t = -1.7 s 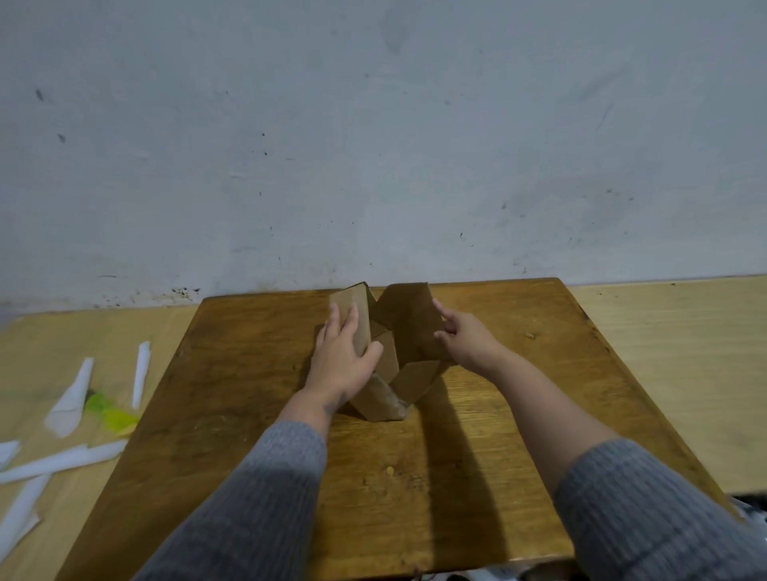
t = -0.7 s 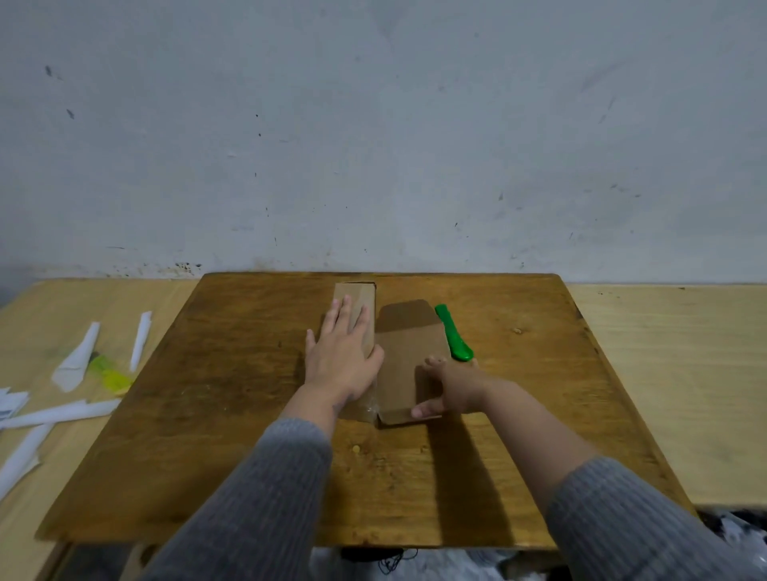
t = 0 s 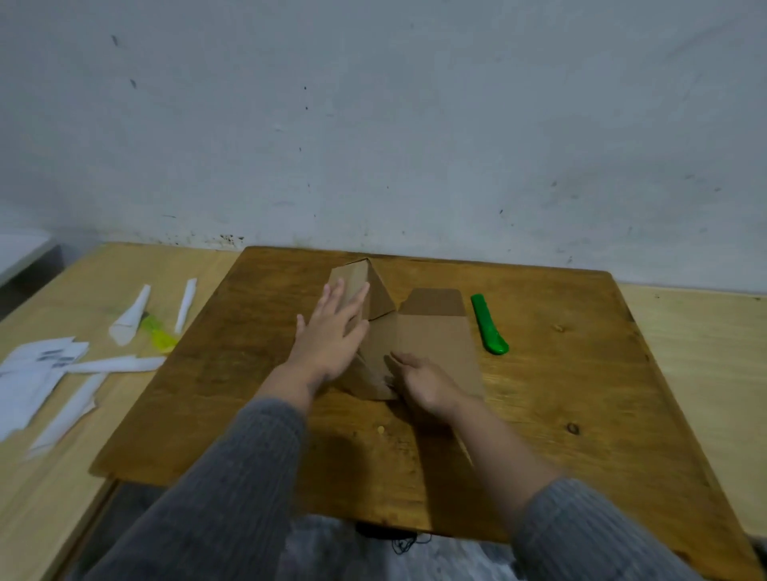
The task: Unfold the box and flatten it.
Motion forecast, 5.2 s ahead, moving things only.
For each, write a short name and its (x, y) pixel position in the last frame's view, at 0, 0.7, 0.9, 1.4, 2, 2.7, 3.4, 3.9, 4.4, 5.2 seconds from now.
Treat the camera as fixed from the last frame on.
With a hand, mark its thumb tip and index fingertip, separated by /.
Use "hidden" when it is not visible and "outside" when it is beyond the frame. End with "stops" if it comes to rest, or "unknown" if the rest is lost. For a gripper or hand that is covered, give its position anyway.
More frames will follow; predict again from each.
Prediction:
brown cardboard box: (401, 338) (359, 312) (356, 311) (375, 309) (387, 308) (390, 310) (360, 348) (372, 357) (366, 354) (363, 340)
left hand: (368, 315)/(367, 279) (309, 357)/(296, 317) (319, 351)/(315, 311) (345, 355)/(356, 334) (357, 366)/(361, 312) (363, 369)/(345, 330) (348, 409)/(353, 402) (354, 414)/(342, 355) (332, 387)/(336, 351) (320, 385)/(274, 329)
right hand: (397, 360)/(391, 352) (338, 355)/(350, 319) (342, 337)/(355, 316) (394, 325)/(389, 300) (411, 316)/(419, 310) (410, 345)/(433, 322) (379, 409)/(406, 385) (389, 415)/(417, 371) (371, 410)/(396, 372) (329, 355)/(339, 352)

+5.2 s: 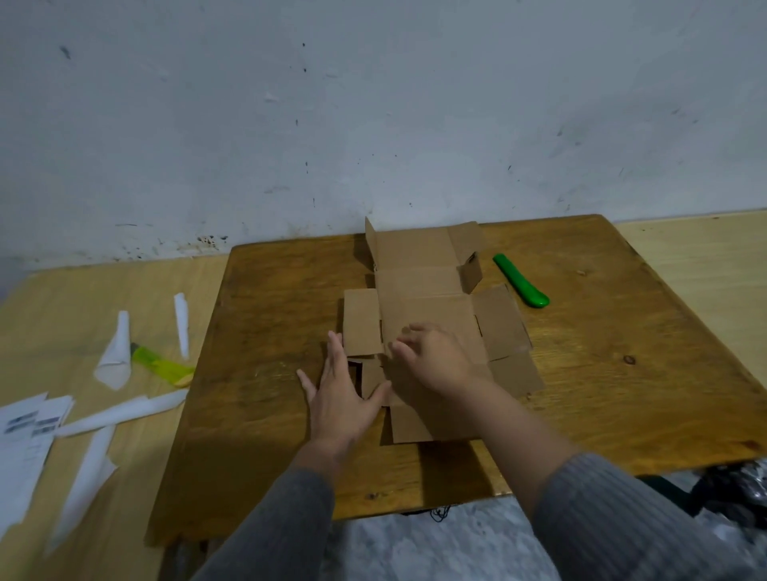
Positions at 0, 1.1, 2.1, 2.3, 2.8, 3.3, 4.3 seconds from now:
brown cardboard box: (425, 319) (437, 320) (442, 329) (442, 327) (439, 329) (439, 330) (444, 305)
left hand: (390, 376)/(325, 327) (438, 367)/(433, 335) (451, 371)/(433, 335) (444, 367)/(434, 334) (426, 374)/(430, 333) (408, 386)/(419, 347) (415, 369)/(397, 318)
right hand: (394, 341)/(395, 338) (454, 333)/(453, 319) (493, 325)/(482, 308) (465, 342)/(469, 313) (465, 361)/(462, 335) (494, 377)/(477, 363) (502, 361)/(499, 318)

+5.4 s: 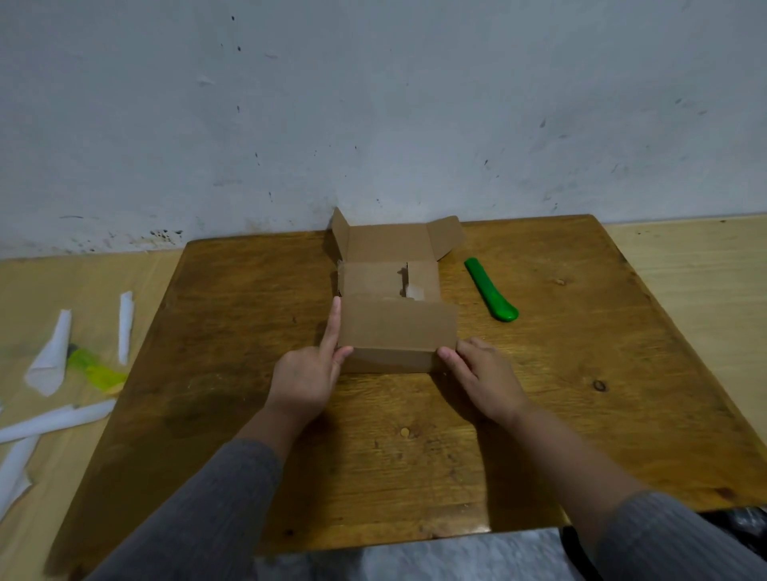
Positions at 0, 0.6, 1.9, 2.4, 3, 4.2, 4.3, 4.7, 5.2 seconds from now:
brown cardboard box: (393, 302) (391, 303) (401, 329) (398, 324) (402, 322) (395, 300) (398, 299) (401, 293) (410, 284)
left hand: (347, 342)/(326, 295) (351, 338)/(339, 293) (411, 385)/(371, 337) (418, 390)/(381, 330) (411, 364)/(362, 302) (406, 334)/(362, 289) (410, 336)/(363, 291) (389, 323)/(368, 295) (407, 315)/(371, 292)
right hand: (442, 349)/(442, 363) (436, 343)/(426, 303) (433, 343)/(421, 328) (421, 309)/(430, 290) (456, 335)/(454, 309) (451, 258)/(446, 251) (450, 263)/(445, 245) (443, 259)/(444, 233) (463, 244)/(445, 211)

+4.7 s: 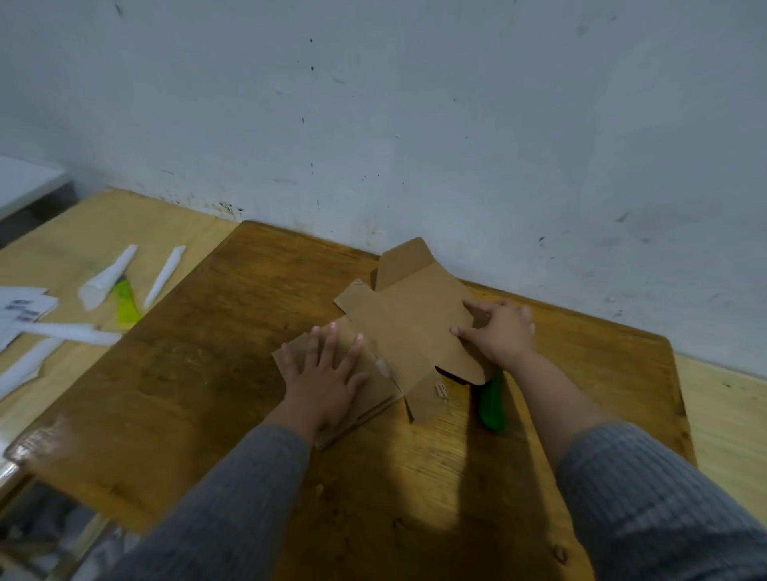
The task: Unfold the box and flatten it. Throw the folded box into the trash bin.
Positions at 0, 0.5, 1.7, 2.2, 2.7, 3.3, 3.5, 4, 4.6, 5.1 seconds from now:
brown cardboard box: (393, 341) (398, 338) (357, 344) (370, 346) (352, 344) (353, 352) (352, 352) (376, 367) outside outside
left hand: (365, 367)/(361, 330) (372, 371)/(366, 329) (355, 402)/(355, 330) (359, 399)/(348, 318) (351, 401)/(319, 302) (342, 371)/(288, 322) (348, 375)/(299, 313) (351, 379)/(308, 302) outside/(760, 499) outside
right hand: (450, 324)/(467, 296) (472, 318)/(467, 277) (408, 314)/(431, 282) (408, 316)/(408, 300) (360, 332)/(403, 296) (368, 360)/(394, 328) (362, 364)/(398, 319) (384, 389)/(437, 332) outside outside

